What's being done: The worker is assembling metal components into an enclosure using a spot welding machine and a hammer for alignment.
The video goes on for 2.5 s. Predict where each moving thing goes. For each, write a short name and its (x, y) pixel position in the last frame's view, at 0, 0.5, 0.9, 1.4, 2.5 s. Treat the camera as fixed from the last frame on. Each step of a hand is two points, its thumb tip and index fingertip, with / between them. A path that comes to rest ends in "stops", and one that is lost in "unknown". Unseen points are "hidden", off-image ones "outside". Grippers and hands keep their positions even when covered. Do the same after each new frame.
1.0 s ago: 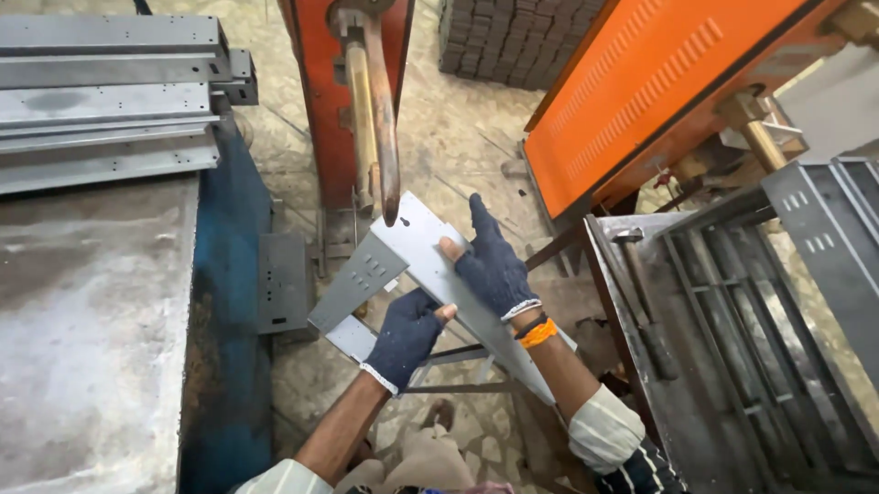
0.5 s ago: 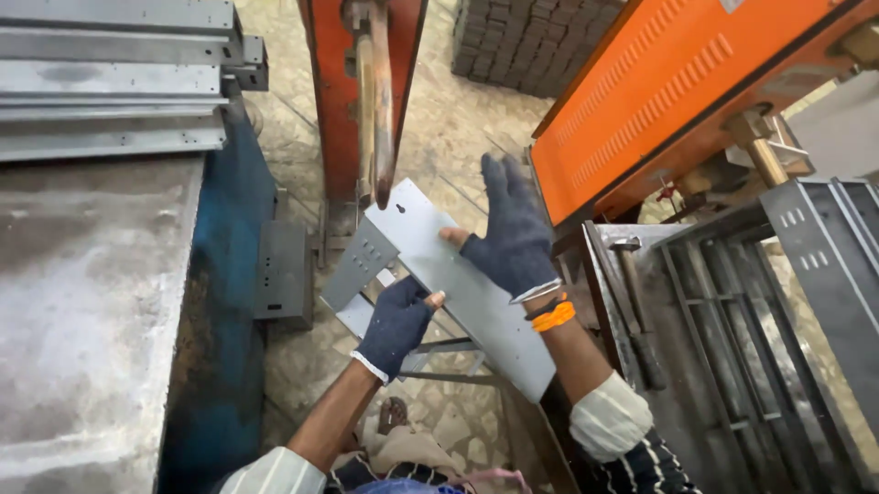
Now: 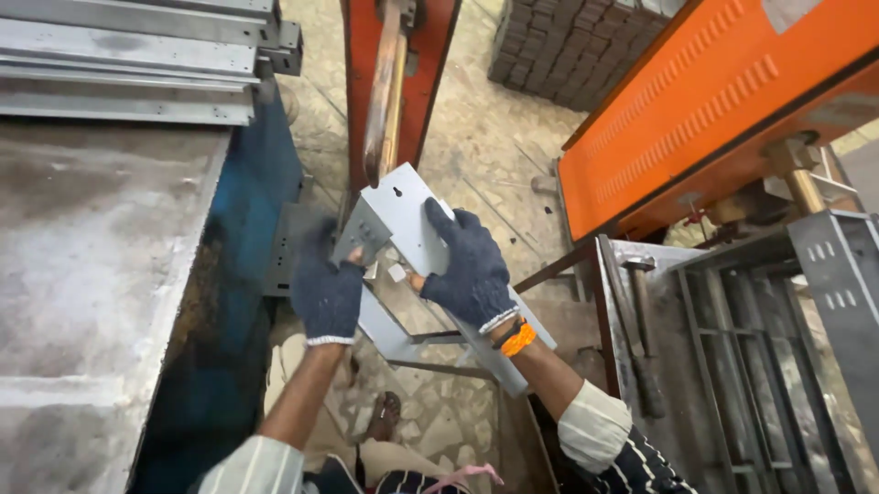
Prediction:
gray sheet-metal enclosure frame: (433, 274) (438, 269) (436, 265) (435, 270) (417, 259)
left hand: (360, 252)/(331, 223) (391, 249)/(336, 186) (391, 253)/(341, 195) (391, 261)/(345, 209) (371, 232)/(322, 167)
right hand: (410, 277)/(432, 200) (413, 282)/(427, 204) (416, 288)/(423, 211) (416, 286)/(419, 209) (379, 266)/(408, 192)

